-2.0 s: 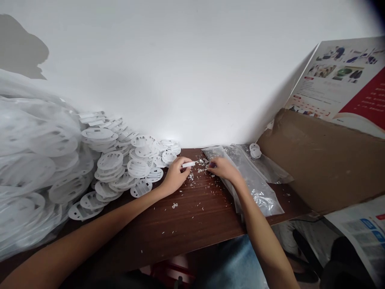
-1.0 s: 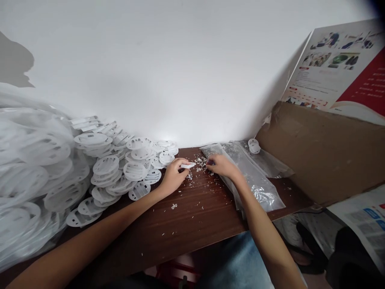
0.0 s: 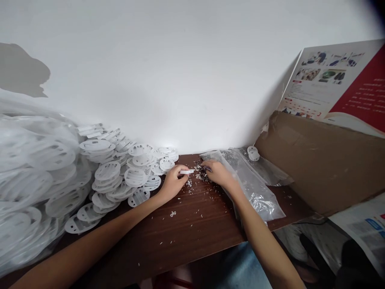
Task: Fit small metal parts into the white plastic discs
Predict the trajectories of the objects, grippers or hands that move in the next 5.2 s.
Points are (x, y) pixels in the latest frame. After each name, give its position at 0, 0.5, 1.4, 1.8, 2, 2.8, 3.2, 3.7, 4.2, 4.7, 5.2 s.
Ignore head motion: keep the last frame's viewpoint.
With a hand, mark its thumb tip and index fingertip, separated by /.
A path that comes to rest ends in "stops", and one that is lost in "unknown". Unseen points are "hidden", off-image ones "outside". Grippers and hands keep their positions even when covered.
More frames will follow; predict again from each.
thin purple hand tool: (208, 169) (207, 166) (197, 164) (200, 162) (198, 164) (199, 164) (199, 164) (197, 165) stops
left hand: (187, 175)/(189, 170) (188, 176)/(191, 172) (184, 176)/(188, 174) (188, 177)/(186, 172) (188, 177)/(186, 172) (188, 176)/(187, 170) (188, 175)/(188, 169) (185, 174)/(184, 167) (183, 172)/(182, 166) (183, 177)/(187, 168) (185, 176)/(190, 171)
right hand: (210, 170)/(200, 167) (206, 166)/(202, 164) (196, 165)/(194, 167) (192, 164)/(190, 167) (191, 167)/(189, 170) (191, 165)/(189, 168) (192, 166)/(189, 168) (191, 166)/(186, 167) (189, 166)/(184, 166) (190, 165)/(186, 169) (192, 166)/(187, 169)

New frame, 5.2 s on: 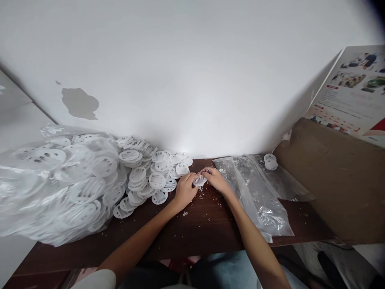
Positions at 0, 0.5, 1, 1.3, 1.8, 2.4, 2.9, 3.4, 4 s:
small stack of white plastic discs: (200, 181) (200, 180) (195, 174) (188, 170) (189, 170) (190, 172) (189, 172) (180, 173) (113, 136)
thin purple hand tool: (207, 172) hidden hidden hidden hidden hidden hidden (199, 182) (211, 201)
left hand: (197, 181)/(201, 178) (198, 183)/(201, 179) (196, 179)/(193, 173) (192, 173)/(186, 169) (193, 173)/(187, 169) (193, 175)/(189, 172) (194, 175)/(190, 171) (186, 175)/(182, 170) (120, 141)/(118, 136)
right hand: (203, 173)/(199, 176) (204, 172)/(200, 175) (204, 166)/(200, 170) (198, 175)/(195, 173) (198, 175)/(196, 174) (199, 177)/(197, 177) (199, 176)/(197, 176) (204, 189)/(198, 182) (212, 202)/(207, 195)

